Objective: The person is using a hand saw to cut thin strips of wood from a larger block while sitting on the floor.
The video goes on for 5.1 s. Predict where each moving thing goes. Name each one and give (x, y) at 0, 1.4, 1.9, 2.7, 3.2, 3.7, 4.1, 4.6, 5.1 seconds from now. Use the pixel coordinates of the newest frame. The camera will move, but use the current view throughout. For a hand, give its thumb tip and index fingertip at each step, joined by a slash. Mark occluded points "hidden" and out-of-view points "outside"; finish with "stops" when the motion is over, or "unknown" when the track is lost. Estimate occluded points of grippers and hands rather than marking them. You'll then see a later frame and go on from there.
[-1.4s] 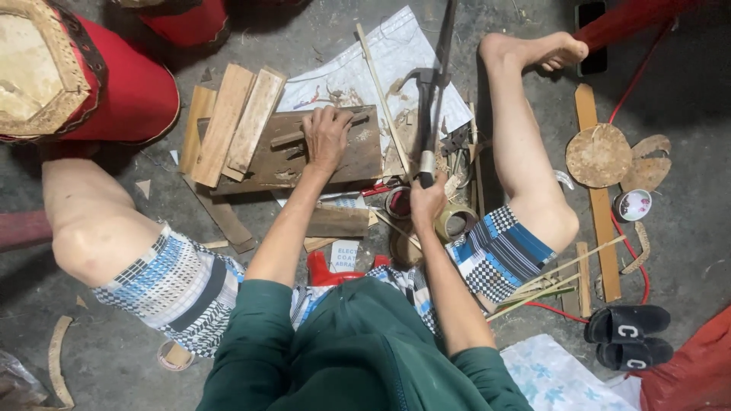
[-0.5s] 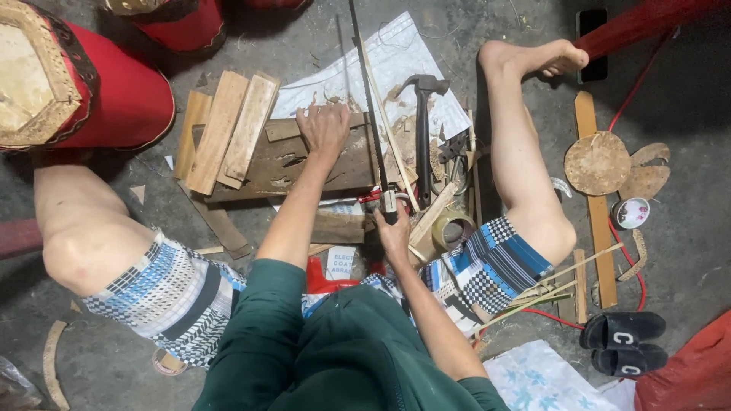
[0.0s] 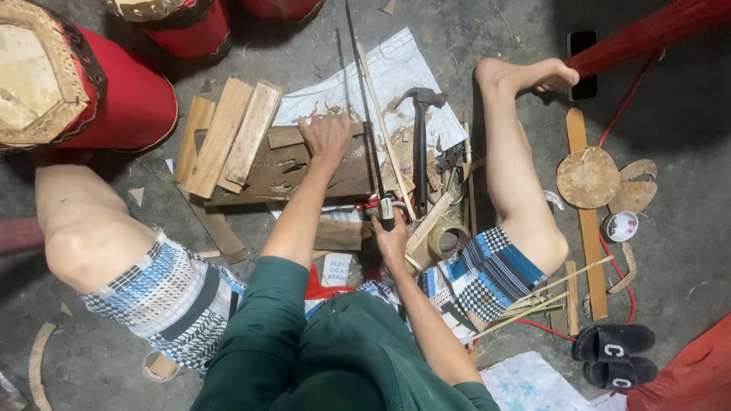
hand saw: (369, 123) (368, 136) (367, 124) (367, 129) (368, 143) (365, 139) (365, 133) (363, 130) (363, 126)
right hand: (375, 220)/(383, 214) (370, 222)/(375, 214) (370, 217)/(377, 213) (362, 220)/(370, 214) (366, 233)/(374, 228) (364, 228)/(374, 227) (364, 225)/(372, 219) (366, 225)/(373, 219) (363, 216)/(372, 207)

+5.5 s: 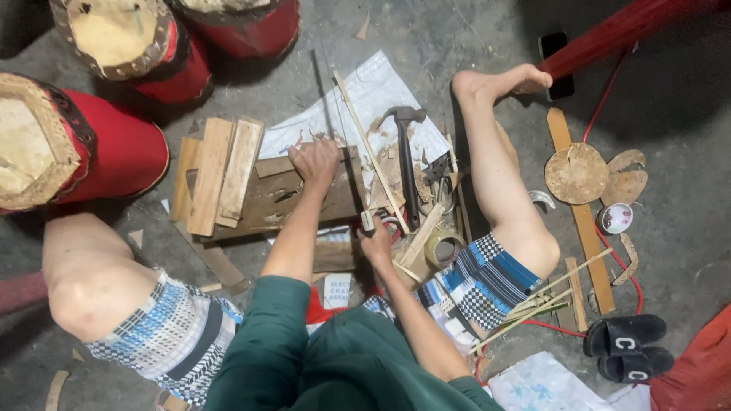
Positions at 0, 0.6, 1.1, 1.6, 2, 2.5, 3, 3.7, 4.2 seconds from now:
hand saw: (347, 146) (349, 155) (352, 157) (348, 145) (349, 149) (346, 145) (350, 140) (367, 144) (380, 142)
large dark wooden block: (283, 195) (283, 195) (283, 195) (283, 195) (283, 195) (283, 195) (283, 195) (293, 193) (302, 194)
left hand: (325, 137)/(329, 148) (322, 140)/(328, 150) (324, 137)/(329, 149) (325, 135)/(330, 149) (325, 134)/(329, 147) (326, 137)/(328, 149) (314, 177)/(305, 179) (293, 203)/(285, 216) (298, 205)/(289, 217)
right hand: (355, 230)/(362, 222) (360, 250)/(368, 243) (358, 247)/(365, 240) (356, 227)/(362, 225) (356, 233)/(363, 233) (356, 224)/(364, 222) (359, 223)/(367, 222) (369, 227)/(375, 226) (377, 225)/(380, 225)

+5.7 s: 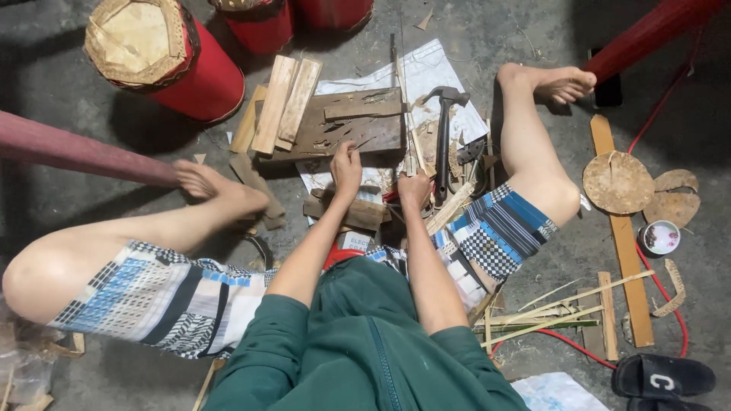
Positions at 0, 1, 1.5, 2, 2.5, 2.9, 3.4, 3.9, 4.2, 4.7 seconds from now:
thin brown wood strip: (364, 110) (366, 95) stops
large dark wooden block: (337, 126) (337, 97) stops
left hand: (355, 152)/(356, 143) (396, 70)/(387, 79) (392, 73)/(384, 83) stops
right hand: (404, 172)/(410, 170) (403, 168)/(411, 165) (399, 182)/(408, 179) (397, 180)/(405, 179) (398, 169)/(406, 170) (398, 169)/(405, 172) (395, 174)/(403, 177) (390, 189)/(399, 197) (394, 184)/(403, 188) (397, 185)/(403, 186)

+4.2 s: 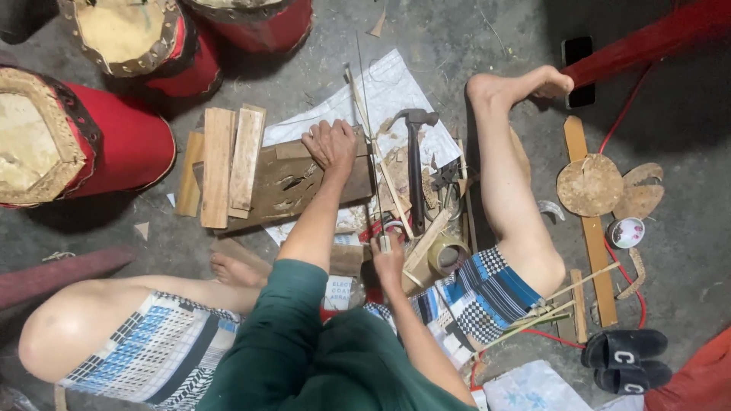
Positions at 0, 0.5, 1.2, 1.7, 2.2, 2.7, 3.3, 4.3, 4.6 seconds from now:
hand saw: (372, 154) (375, 151) (374, 152) (371, 149) (369, 135) (372, 142) (376, 148) (375, 166) (376, 146)
right hand: (373, 238)/(382, 236) (376, 237)/(382, 235) (374, 242)/(381, 241) (370, 232)/(379, 231) (368, 217)/(377, 217) (370, 229)/(378, 224) (369, 226)/(378, 226) (369, 238)/(378, 233) (371, 226)/(380, 223)

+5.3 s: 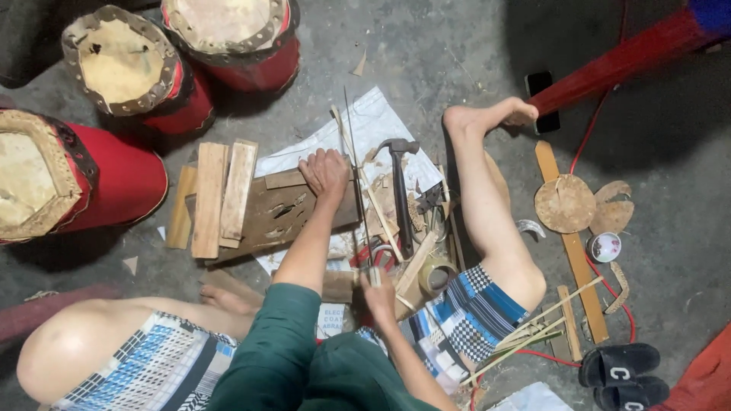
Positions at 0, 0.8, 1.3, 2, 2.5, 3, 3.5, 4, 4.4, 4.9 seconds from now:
hand saw: (361, 196) (359, 193) (354, 173) (355, 174) (355, 169) (353, 182) (354, 193) (352, 175) (351, 173) (350, 163)
right hand: (356, 275)/(365, 272) (354, 271)/(362, 271) (354, 252)/(363, 251) (350, 254)/(360, 253) (350, 253)/(358, 252) (353, 265)/(362, 266) (352, 276)/(361, 276) (349, 251)/(358, 251) (351, 253)/(361, 253) (349, 245)/(358, 245)

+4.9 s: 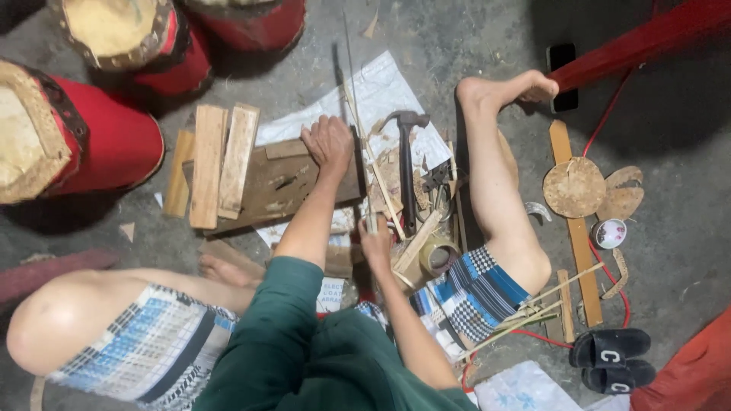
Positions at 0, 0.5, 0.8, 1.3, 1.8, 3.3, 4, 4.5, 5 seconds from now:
hand saw: (360, 135) (359, 157) (364, 158) (367, 158) (364, 164) (366, 169) (367, 176) (365, 166) (365, 175)
left hand: (336, 117)/(339, 129) (334, 116)/(336, 126) (345, 118)/(339, 118) (349, 146)/(349, 133) (343, 126)/(337, 123) (339, 132)/(339, 145) stops
right hand: (357, 220)/(365, 220) (362, 241)/(370, 241) (363, 242)/(372, 240) (368, 244)/(376, 242) (369, 248)/(375, 247) (369, 239)/(375, 234) (369, 252)/(374, 247) (367, 238)/(372, 235) (367, 255)/(373, 249)

